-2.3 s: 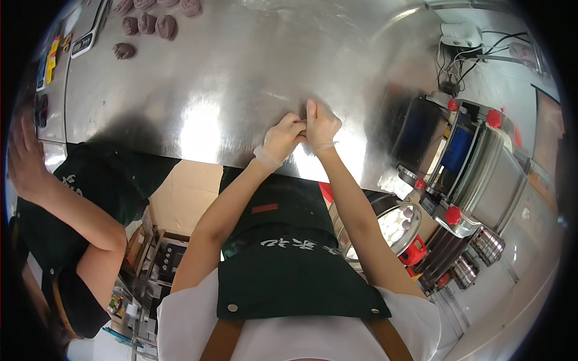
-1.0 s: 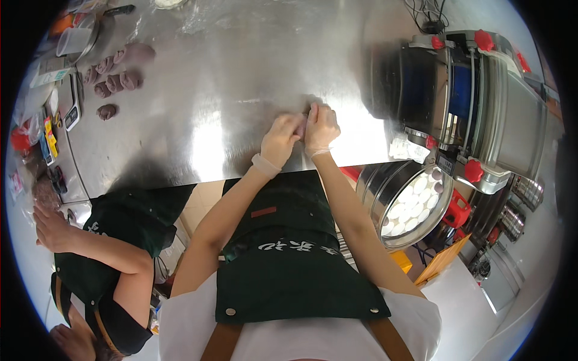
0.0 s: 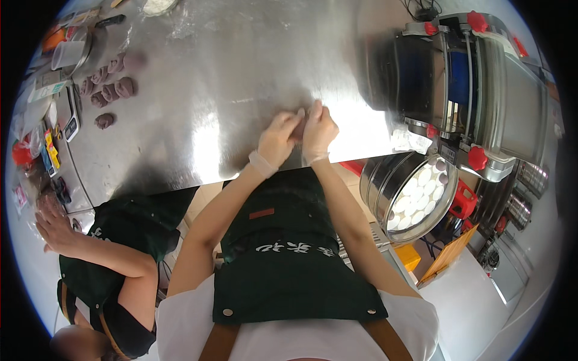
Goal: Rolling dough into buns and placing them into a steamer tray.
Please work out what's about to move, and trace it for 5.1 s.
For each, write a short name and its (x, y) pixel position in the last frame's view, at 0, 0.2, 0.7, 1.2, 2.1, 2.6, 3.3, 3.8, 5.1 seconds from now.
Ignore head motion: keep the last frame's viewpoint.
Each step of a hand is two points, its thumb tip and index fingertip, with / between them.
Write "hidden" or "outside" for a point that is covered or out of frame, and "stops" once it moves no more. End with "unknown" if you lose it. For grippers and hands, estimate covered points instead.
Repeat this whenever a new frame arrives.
purple dough bun: (299, 127) (292, 106) (292, 112) (296, 125) (298, 135) (300, 145) (291, 134) (287, 140) (302, 144)
left hand: (296, 137)/(299, 114) (289, 118)/(294, 96) (292, 124)/(296, 101) (292, 138)/(300, 118) (302, 157)/(307, 137) (310, 136)/(291, 100) (336, 159)/(311, 91) (315, 139)/(309, 98) (319, 140)/(297, 86)
right hand: (313, 103)/(312, 112) (305, 81)/(305, 90) (309, 88)/(311, 100) (308, 106)/(309, 115) (335, 141)/(334, 138) (318, 117)/(279, 114) (335, 113)/(284, 88) (327, 116)/(280, 88) (334, 115)/(293, 94)

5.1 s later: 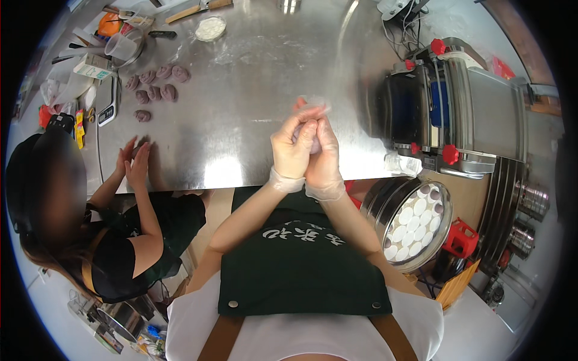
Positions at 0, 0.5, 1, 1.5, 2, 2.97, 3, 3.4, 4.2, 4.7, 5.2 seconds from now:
purple dough bun: (307, 138) (318, 143) (318, 136) (325, 135) (331, 133) (299, 160) (297, 158) (295, 161) (295, 147) (297, 143) (293, 145)
left hand: (319, 132)/(305, 99) (328, 135)/(319, 102) (328, 143)/(315, 97) (335, 130)/(333, 99) (348, 135)/(335, 97) (304, 146)/(301, 125) (301, 148)/(298, 126) (288, 151)/(286, 136) (287, 161)/(285, 136) (291, 150)/(291, 126) (285, 146)/(283, 124)
right hand: (329, 116)/(303, 105) (333, 114)/(305, 103) (330, 109)/(299, 109) (330, 108)/(303, 104) (340, 108)/(315, 104) (314, 138)/(292, 135) (312, 140)/(289, 138) (306, 151)/(307, 142) (316, 154)/(317, 136) (312, 144)/(313, 126) (308, 145)/(310, 123)

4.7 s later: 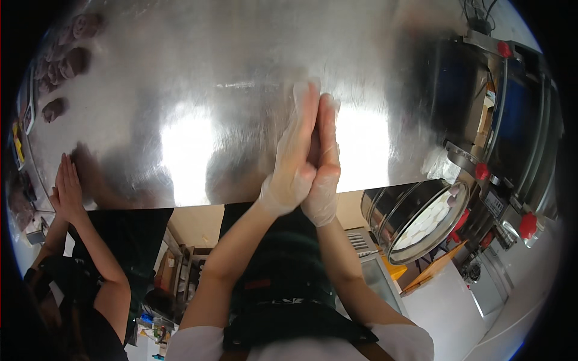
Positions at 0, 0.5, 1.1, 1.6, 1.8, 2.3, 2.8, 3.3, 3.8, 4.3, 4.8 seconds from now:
purple dough bun: (314, 148) (304, 152) (306, 158) (303, 160) (302, 162) (299, 163) (295, 164) (293, 162) (295, 163) (296, 164) (296, 155)
left hand: (307, 186)/(298, 96) (291, 175)/(281, 91) (307, 184)/(291, 101) (303, 182)/(286, 90) (302, 187)/(284, 100) (299, 187)/(283, 98) (291, 199)/(282, 106) (289, 193)/(271, 99) (293, 184)/(278, 98) (288, 196)/(280, 113) (242, 136)/(239, 112)

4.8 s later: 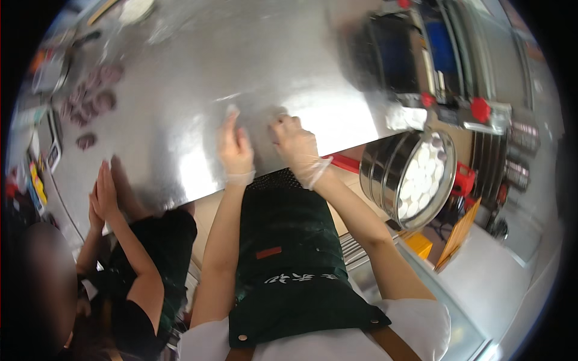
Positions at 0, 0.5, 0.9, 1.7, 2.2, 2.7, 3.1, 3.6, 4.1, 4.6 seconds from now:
purple dough bun: (278, 133) (411, 169) (446, 180) (442, 167) stops
purple dough bun: (105, 101) (105, 101) (105, 101) (105, 101) (105, 101) (102, 101) (136, 95) (271, 111) (261, 105) (271, 106)
left hand: (240, 133)/(234, 116) (228, 125)/(228, 108) (211, 125)/(215, 105) (218, 123)/(209, 115) (241, 128)/(239, 117) (128, 107)/(99, 91) (148, 99)/(138, 90) (283, 131)/(256, 101) (248, 124)/(229, 109) (273, 113)/(269, 103)
right hand: (276, 142)/(272, 118) (403, 176)/(418, 161) (441, 180)/(449, 179) (429, 178)/(436, 176) (304, 77)/(315, 55) (316, 71)/(317, 54) (317, 72)/(317, 53) (271, 84)/(274, 73) (259, 91)/(263, 77) (259, 76)/(270, 80)

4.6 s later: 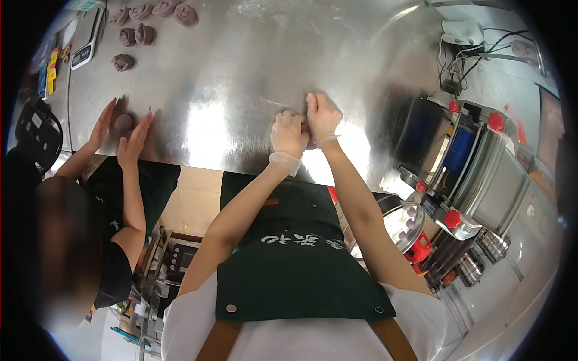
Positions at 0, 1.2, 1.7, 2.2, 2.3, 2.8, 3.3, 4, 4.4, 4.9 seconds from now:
purple dough bun: (305, 127) (317, 127) (303, 136) (306, 127) (306, 127) (311, 127) (317, 128) (318, 136) (329, 134) (323, 134)
left hand: (302, 131)/(303, 122) (303, 142)/(314, 126) (308, 148)/(302, 133) (306, 139)/(307, 129) (304, 137)/(303, 126) (305, 133)/(303, 128) (312, 135)/(312, 130) (312, 151)/(318, 144) (316, 134)/(320, 128) (301, 146)/(313, 132)
right hand: (309, 97)/(315, 103) (324, 118)/(328, 112) (312, 109)/(315, 107) (313, 102)/(316, 115) (314, 98)/(318, 111) (322, 103)/(325, 114) (327, 110)/(330, 115) (328, 117)/(333, 115) (341, 122)/(335, 123) (325, 124)/(330, 118)

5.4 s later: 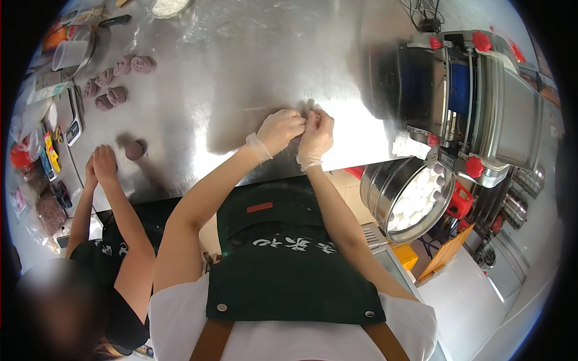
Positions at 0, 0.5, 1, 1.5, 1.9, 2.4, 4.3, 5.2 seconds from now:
purple dough bun: (303, 124) (302, 129) (290, 128) (295, 122) (301, 117) (311, 116) (308, 118) (311, 142)
left hand: (295, 136)/(303, 133) (300, 144)/(300, 124) (301, 136)/(288, 125) (300, 130)/(294, 119) (303, 126)/(299, 114) (308, 124)/(306, 112) (305, 131)/(311, 108) (307, 154)/(316, 134)
right hand: (316, 116)/(318, 113) (323, 119)/(320, 115) (275, 98)/(286, 101) (285, 88)/(295, 98) (300, 86)/(307, 100) (318, 89)/(320, 101) (319, 96)/(321, 103) (326, 121)/(323, 130)

